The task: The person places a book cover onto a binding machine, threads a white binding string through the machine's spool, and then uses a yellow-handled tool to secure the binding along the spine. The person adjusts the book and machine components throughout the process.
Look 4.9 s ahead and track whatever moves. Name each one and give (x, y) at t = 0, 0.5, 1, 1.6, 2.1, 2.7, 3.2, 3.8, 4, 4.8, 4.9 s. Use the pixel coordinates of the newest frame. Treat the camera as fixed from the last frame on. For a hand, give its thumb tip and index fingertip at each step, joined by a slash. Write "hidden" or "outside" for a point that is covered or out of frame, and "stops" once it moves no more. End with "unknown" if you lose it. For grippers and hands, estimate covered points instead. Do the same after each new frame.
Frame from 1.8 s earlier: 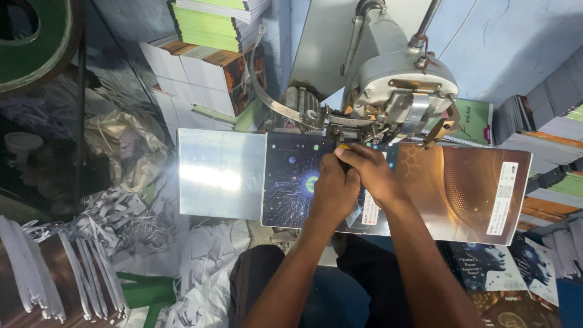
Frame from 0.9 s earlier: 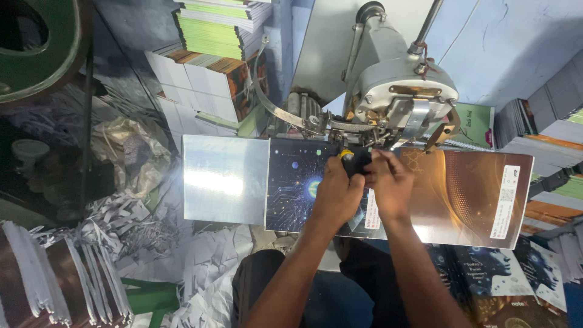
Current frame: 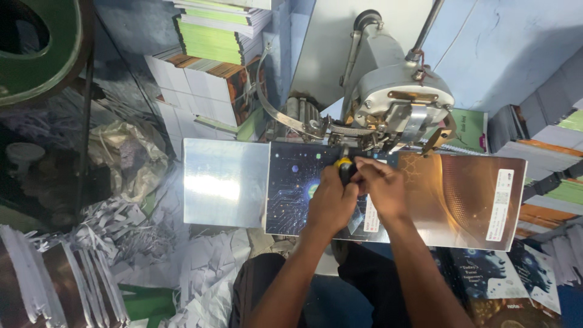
yellow-handled cutter tool: (344, 164) (329, 176) (325, 177) (350, 189) (437, 148) (473, 25) (423, 52) (435, 56) stops
left hand: (351, 185)/(338, 174) (331, 199)/(319, 185) (328, 200)/(319, 187) (334, 204)/(338, 193) (349, 178)/(350, 168) (339, 190)/(333, 179) (339, 192)/(333, 179) (306, 178)/(296, 158) (300, 176)/(284, 144) (301, 181)/(286, 145) (301, 181)/(285, 147)
right hand: (361, 164)/(356, 158) (344, 159)/(337, 151) (331, 159)/(328, 151) (350, 178)/(347, 163) (421, 142)/(413, 141) (456, 45)/(453, 33) (427, 70)/(425, 50) (422, 156)/(422, 145) (399, 167)/(401, 146) (402, 171)/(407, 151) (401, 171)/(406, 151)

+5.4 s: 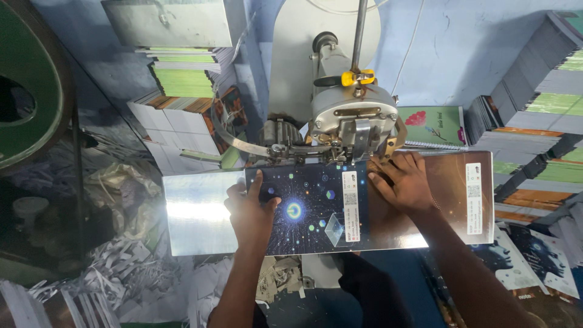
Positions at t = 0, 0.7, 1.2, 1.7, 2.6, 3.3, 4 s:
book with navy and brown printed cover: (368, 204) (371, 204) (392, 204) (417, 203) (430, 201) (452, 198) (462, 198)
left hand: (278, 203)/(258, 174) (282, 202)/(262, 172) (301, 201)/(283, 171) (323, 203)/(308, 173) (332, 203)/(318, 172) (330, 197)/(332, 176) (338, 198)/(340, 176)
right hand: (373, 179)/(375, 157) (376, 178)/(378, 156) (392, 173)/(396, 156) (377, 180)/(380, 157) (373, 177)/(378, 156) (382, 178)/(385, 155) (392, 177)/(396, 157)

